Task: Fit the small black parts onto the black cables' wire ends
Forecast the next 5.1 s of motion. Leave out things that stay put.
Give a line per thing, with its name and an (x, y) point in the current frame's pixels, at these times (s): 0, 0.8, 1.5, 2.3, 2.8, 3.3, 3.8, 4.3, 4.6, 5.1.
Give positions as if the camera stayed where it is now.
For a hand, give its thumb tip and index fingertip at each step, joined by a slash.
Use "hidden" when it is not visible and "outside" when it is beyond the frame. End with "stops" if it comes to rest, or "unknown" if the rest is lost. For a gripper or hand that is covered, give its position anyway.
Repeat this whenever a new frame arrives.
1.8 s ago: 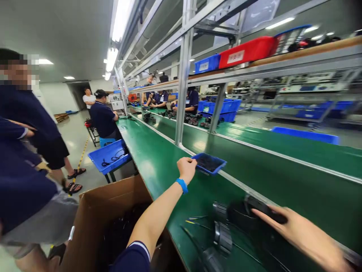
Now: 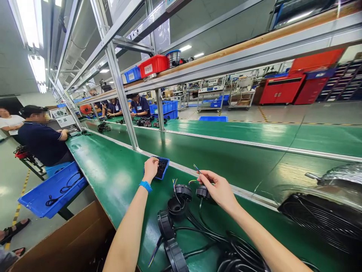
black cable with round cap: (203, 193) (209, 199) (210, 201) (216, 202) (209, 202) stops
left hand: (156, 162)/(159, 161) (189, 168)/(189, 161) (194, 173)/(192, 165) (193, 164)/(186, 157) (190, 164)/(185, 157) (192, 167)/(187, 159) (161, 165)/(161, 166) (161, 168)/(159, 169) (156, 166)/(160, 166) (193, 169)/(192, 168)
right hand: (197, 174)/(196, 174) (197, 174)/(196, 179) (195, 176)/(195, 182) (198, 172)/(198, 179) (197, 174)/(195, 181) stops

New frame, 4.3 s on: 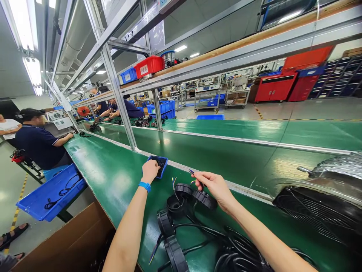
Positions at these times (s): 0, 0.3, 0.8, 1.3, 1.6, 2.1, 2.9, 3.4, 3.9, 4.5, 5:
black cable with round cap: (205, 199) (205, 200) (206, 200) (205, 201) (206, 200) (206, 200) (205, 199) (196, 195) (196, 194) (227, 193) (220, 187)
left hand: (159, 167)/(158, 168) (155, 165)/(158, 166) (191, 167)/(189, 166) (190, 166)/(189, 165) (190, 165)/(188, 165) (192, 170)/(192, 169) (194, 173)/(194, 173) (193, 176)/(190, 172) (194, 177)/(191, 174) (169, 160)/(168, 160) (161, 167)/(161, 168)
right hand: (193, 173)/(192, 178) (193, 172)/(192, 179) (193, 173)/(192, 179) (194, 172)/(192, 179) (194, 172)/(192, 179) (192, 173)/(194, 182) (191, 173)/(192, 183) (191, 178)/(189, 183) (189, 180)/(191, 182) (224, 172)/(223, 176) (182, 179)/(186, 184)

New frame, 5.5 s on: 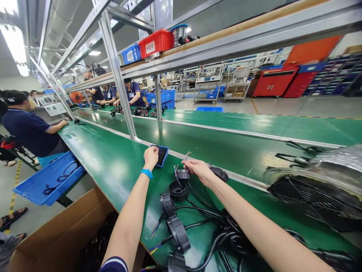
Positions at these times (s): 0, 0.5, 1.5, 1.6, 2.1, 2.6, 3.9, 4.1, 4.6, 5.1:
black cable with round cap: (183, 174) (191, 172) stops
left hand: (157, 151)/(159, 149) (158, 150)/(160, 150) (179, 151)/(178, 149) (179, 152)/(179, 149) (180, 153)/(180, 150) (185, 154)/(181, 152) (178, 149)/(174, 145) (179, 149)/(175, 145) (182, 154)/(178, 150) (159, 146)/(158, 143)

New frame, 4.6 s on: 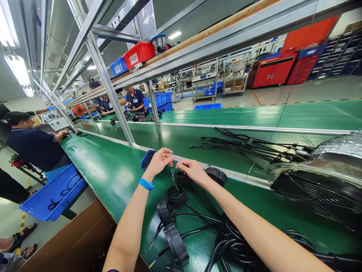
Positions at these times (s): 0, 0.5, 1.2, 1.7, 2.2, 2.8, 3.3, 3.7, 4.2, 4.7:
black cable with round cap: (184, 178) (184, 178) (184, 178) (184, 178) (185, 178) (186, 179) (185, 179) (182, 179) (200, 169) hidden
black cable with round cap: (177, 196) (177, 196) (177, 196) (177, 196) (177, 196) (177, 196) (177, 196) (177, 196) (177, 196) (185, 192)
left hand: (176, 158)/(172, 154) (155, 151)/(153, 149) (175, 156)/(171, 148) (176, 157)/(173, 151) (180, 160)/(179, 154) (183, 163)/(181, 158) (178, 158)/(176, 155) (182, 160)/(178, 150) (174, 161)/(176, 162) (179, 162)/(179, 163)
right hand: (176, 164)/(177, 171) (177, 165)/(178, 171) (172, 166)/(177, 172) (172, 165)/(177, 172) (174, 164)/(176, 168) (178, 159)/(178, 161) (176, 162)/(176, 166) (175, 162)/(177, 166) (200, 153)/(203, 151) (174, 169)/(181, 169)

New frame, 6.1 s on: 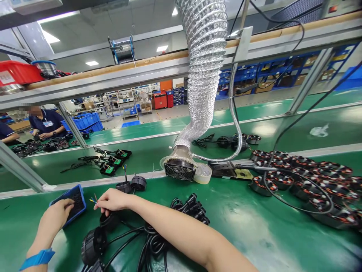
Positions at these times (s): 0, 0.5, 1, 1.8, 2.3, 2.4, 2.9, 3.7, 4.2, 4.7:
black cable with round cap: (110, 220) (110, 217) (104, 214) (104, 218) (105, 216) (105, 217) (105, 216) stops
left hand: (71, 203)/(73, 203) (70, 200)/(74, 200) (74, 201)/(80, 199) (90, 200)/(89, 195) (91, 201)/(88, 195) (90, 202)/(88, 196) (93, 202)/(92, 197) (94, 203)/(94, 198) (94, 199)/(96, 199) (92, 194)/(97, 193)
right hand: (99, 205)/(95, 213) (99, 202)/(99, 204) (95, 200)/(100, 205) (95, 205)/(99, 207) (96, 206)/(100, 209) (95, 206)/(100, 210) (95, 205)/(100, 208) (96, 206)/(101, 210) (94, 202)/(101, 206) (94, 203)/(100, 207)

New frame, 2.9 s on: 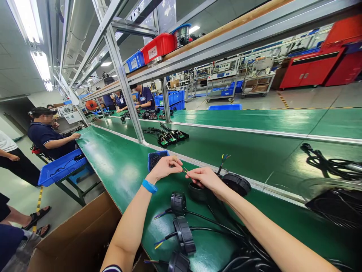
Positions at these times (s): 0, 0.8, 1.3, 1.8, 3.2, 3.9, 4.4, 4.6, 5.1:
black cable with round cap: (199, 191) (199, 191) (199, 190) (198, 190) (200, 193) (197, 192) (197, 192) (197, 187) (209, 183)
left hand: (184, 171)/(181, 166) (183, 172)/(183, 168) (184, 169)/(184, 169) (183, 164)/(185, 165) (189, 169)/(191, 166) (189, 170)/(186, 168) (195, 176)/(193, 165) (190, 169)/(187, 158) (163, 162)/(162, 161)
right hand: (184, 174)/(186, 179) (185, 175)/(187, 181) (184, 172)/(187, 178) (184, 172)/(187, 178) (185, 171)/(187, 178) (186, 176)/(187, 177) (189, 179)/(187, 166) (196, 173)/(193, 163) (213, 170)/(215, 155)

